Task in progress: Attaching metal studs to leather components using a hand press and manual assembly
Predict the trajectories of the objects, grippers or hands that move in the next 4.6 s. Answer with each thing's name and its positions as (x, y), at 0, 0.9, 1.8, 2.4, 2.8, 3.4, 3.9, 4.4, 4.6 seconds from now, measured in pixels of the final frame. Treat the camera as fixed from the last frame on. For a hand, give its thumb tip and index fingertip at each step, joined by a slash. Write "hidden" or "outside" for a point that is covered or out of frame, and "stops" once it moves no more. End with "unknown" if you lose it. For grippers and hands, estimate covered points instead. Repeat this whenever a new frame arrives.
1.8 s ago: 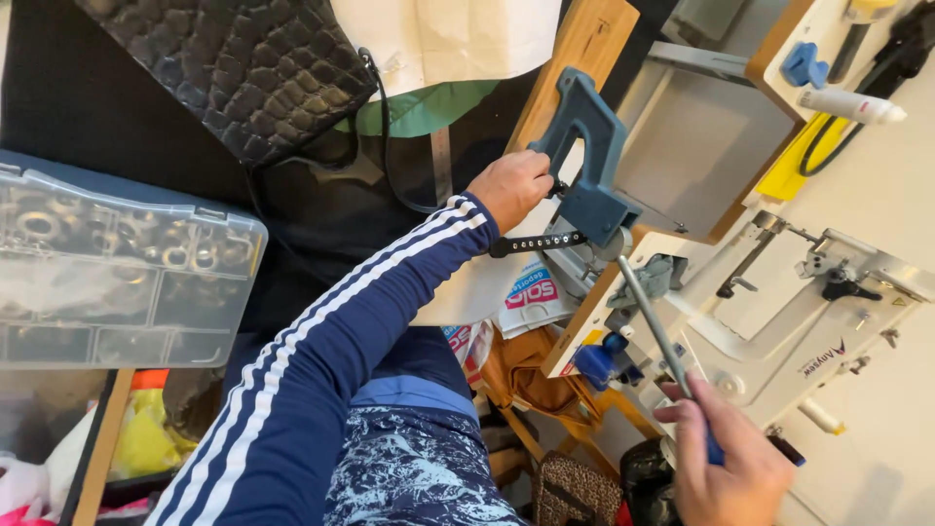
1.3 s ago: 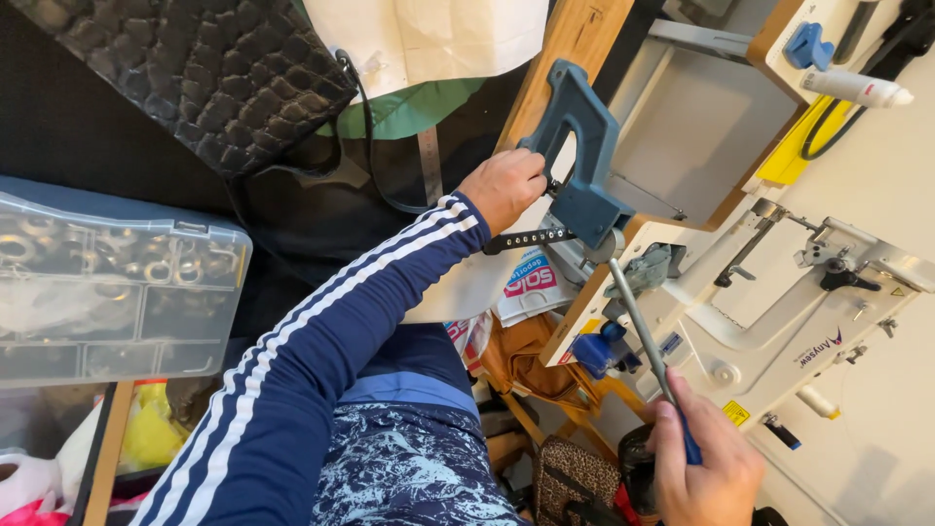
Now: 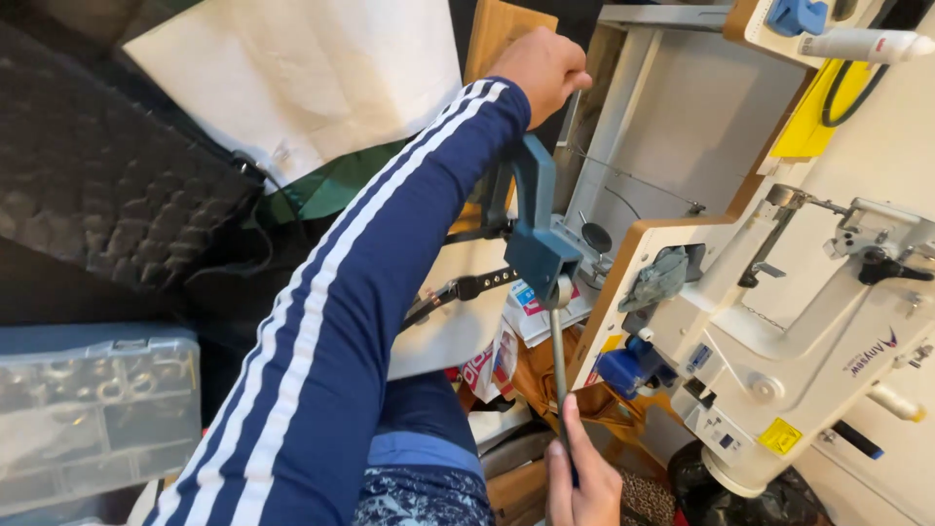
black studded leather strap: (491, 279) (516, 297) (536, 297) (547, 309) (585, 294) (584, 307) (548, 286) (554, 278) (581, 304)
hand press lever with blue grip: (560, 373) (540, 369) (720, 293) (640, 238) (596, 208) stops
small pink sewing clip: hidden hidden hidden (436, 305) (452, 321) (458, 348) (447, 331) (443, 335) (460, 355)
left hand: (590, 75)/(564, 82) (496, 219)/(494, 206) (490, 209)/(494, 201) (486, 220)/(486, 205) (477, 269)/(477, 256) (500, 329)/(493, 323) (471, 313)/(472, 306) (462, 315)/(464, 299) (453, 322)/(457, 313)
right hand: (557, 445)/(572, 397) (534, 435)/(550, 386) (812, 309)/(729, 275) (577, 293)/(563, 276) (522, 322)/(520, 310) (494, 327)/(497, 320) (484, 343)/(481, 339) (456, 330)/(461, 326) (472, 365)/(477, 356)

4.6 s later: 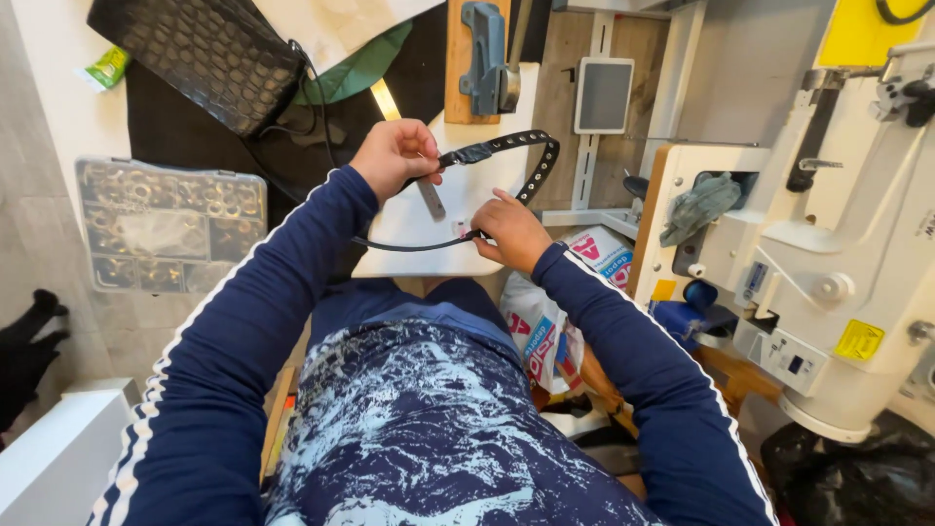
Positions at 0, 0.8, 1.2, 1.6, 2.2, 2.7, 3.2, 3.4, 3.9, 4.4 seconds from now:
black studded leather strap: (541, 140) (530, 179) (531, 145) (525, 150) (495, 122) (511, 150) (518, 170) stops
small pink sewing clip: (462, 229) hidden hidden (451, 234) hidden hidden (435, 179) stops
left hand: (438, 169)/(439, 157) (464, 238)/(458, 228) (459, 220)/(454, 214) (456, 219)/(454, 215) (439, 201)/(436, 197) (439, 233)/(431, 229) (432, 223)/(434, 231) (422, 225)/(440, 226) (433, 236)/(436, 219) (428, 208)/(432, 199)
right hand: (472, 238)/(475, 228) (466, 230)/(465, 225) (460, 244)/(456, 231) (450, 241)/(446, 253) (449, 238)/(450, 256) (429, 247)/(437, 224) (452, 250)/(463, 240) (463, 254)/(473, 244) (476, 257)/(481, 249) (473, 253)/(472, 247)

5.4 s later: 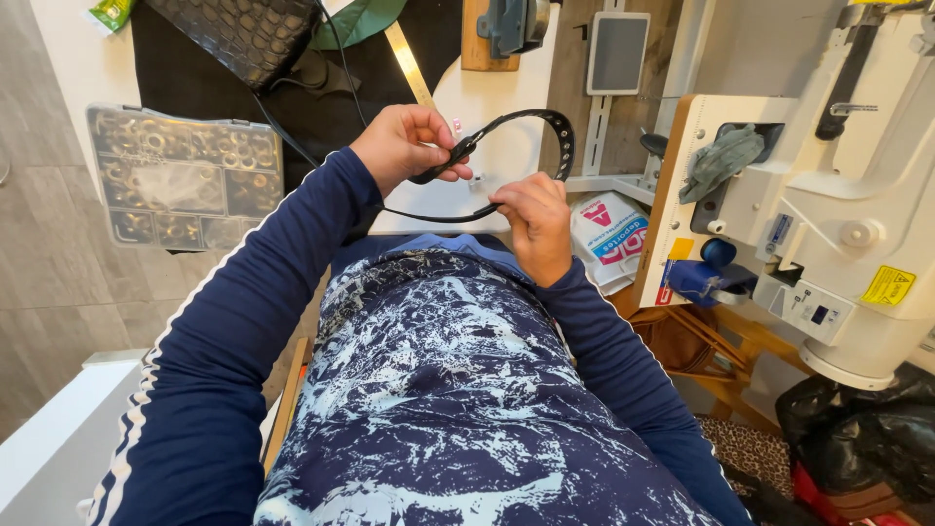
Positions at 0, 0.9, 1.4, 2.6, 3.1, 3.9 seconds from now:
black studded leather strap: (552, 118) (560, 122) (558, 116) (496, 116) (510, 94) (516, 100)
left hand: (451, 160)/(455, 149) (486, 189)/(481, 176) (474, 176)/(469, 164) (441, 147)/(428, 146) (485, 101)/(483, 104) (483, 36)/(495, 45)
right hand: (496, 201)/(490, 200) (500, 181)/(495, 177) (495, 179)/(491, 175) (511, 143)/(507, 136) (502, 94)/(495, 85) (516, 19)/(518, 2)

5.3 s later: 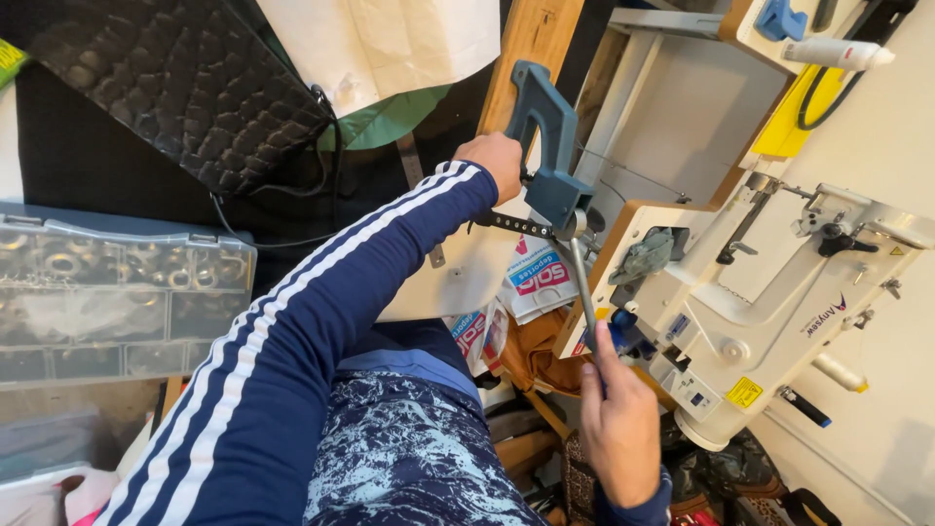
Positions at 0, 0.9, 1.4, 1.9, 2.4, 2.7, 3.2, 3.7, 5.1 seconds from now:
black studded leather strap: (523, 225) (521, 224) (527, 229) (527, 229) (524, 228) (522, 228) (522, 228) (527, 223) (550, 239)
hand press lever with blue grip: (586, 300) (569, 297) (575, 293) (583, 299) (574, 293) (577, 291) (575, 292) (577, 297) (726, 219)
left hand: (507, 171)/(506, 173) (512, 189)/(494, 177) (516, 179)/(510, 179) (515, 180)/(512, 176) (506, 186)/(516, 174) (506, 185)/(517, 172) (506, 189)/(518, 172) (618, 54)/(597, 74) (492, 175)/(495, 159)
right hand: (585, 370)/(601, 322) (565, 361)/(583, 318) (572, 362)/(588, 318) (587, 366)/(596, 319) (572, 362)/(588, 321) (575, 362)/(588, 318) (571, 358)/(588, 316) (571, 361)/(590, 317) (844, 233)/(727, 194)

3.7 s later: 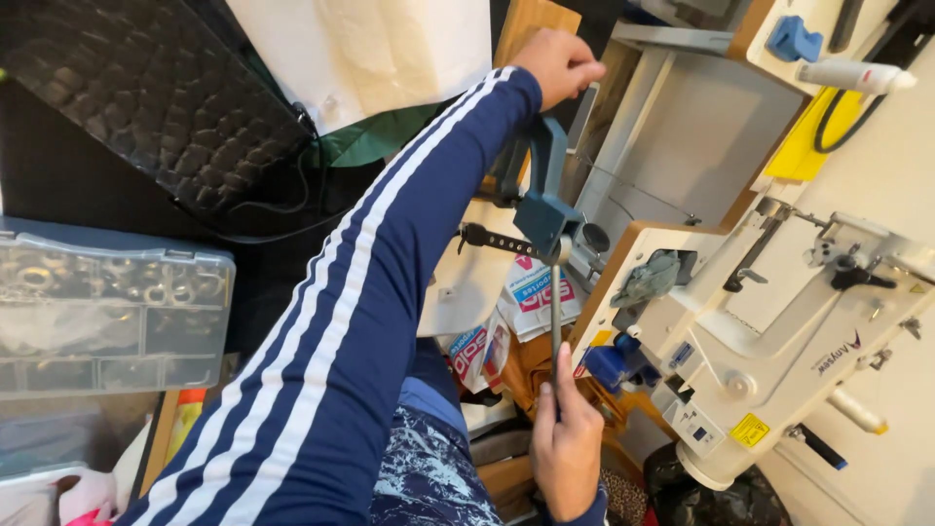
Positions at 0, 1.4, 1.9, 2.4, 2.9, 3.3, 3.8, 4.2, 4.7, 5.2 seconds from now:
black studded leather strap: (504, 243) (538, 256) (545, 282) (507, 345) (543, 492) outside outside hidden hidden hidden
black crocodile-pattern handbag: (161, 110) (161, 110) (161, 110) (161, 110) (161, 110) (161, 110) (167, 248) outside outside hidden
hand press lever with blue grip: (555, 321) (701, 250) (665, 150) stops
left hand: (604, 66)/(583, 87) (479, 189)/(481, 173) (470, 266)/(475, 257) (472, 359)/(464, 353) (453, 493)/(444, 466) outside unknown
right hand: (547, 390)/(567, 343) (828, 269)/(699, 222) (600, 239)/(596, 232) (433, 260)/(441, 246) (472, 304)/(474, 288) (497, 364)/(476, 347) outside unknown

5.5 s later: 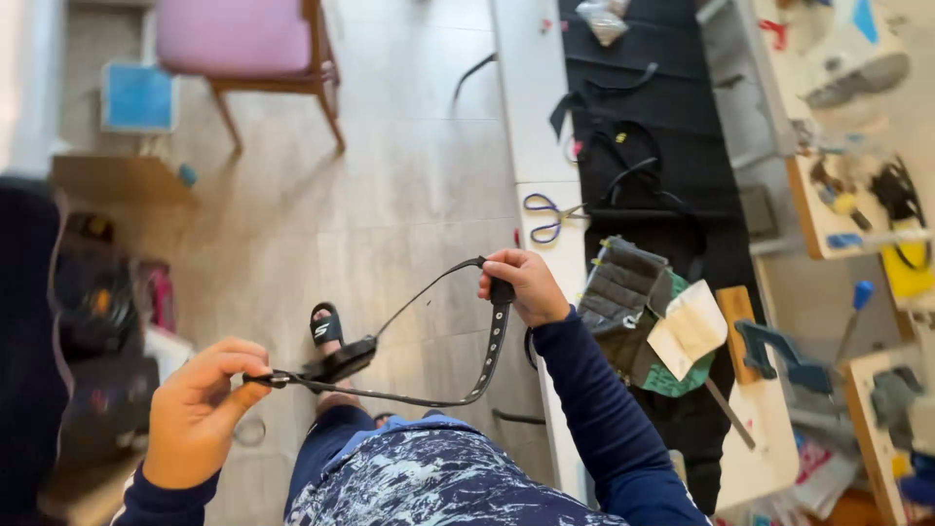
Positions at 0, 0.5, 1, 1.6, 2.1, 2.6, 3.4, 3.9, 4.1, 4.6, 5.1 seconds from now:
black studded leather strap: (473, 396) (582, 53) outside (656, 91) (606, 48) (574, 51) (579, 46) (595, 52) (620, 44) (639, 41) (645, 36)
black crocodile-pattern handbag: (343, 359) (443, 65) (479, 77) (505, 86) (507, 98) (504, 105) (504, 103) (497, 100) (494, 97) (497, 111) (505, 111)
left hand: (267, 381)/(262, 379) outside outside outside (576, 48)/(578, 45) (562, 47)/(564, 47) (566, 42)/(568, 42) (562, 40)/(577, 45) (584, 31)/(589, 38) (601, 31)/(600, 33) (596, 19)/(596, 17)
right hand: (485, 266)/(490, 267) outside outside (631, 128)/(630, 132) (610, 43)/(607, 48) (583, 36)/(584, 44) (596, 37)/(592, 42) outside outside outside outside

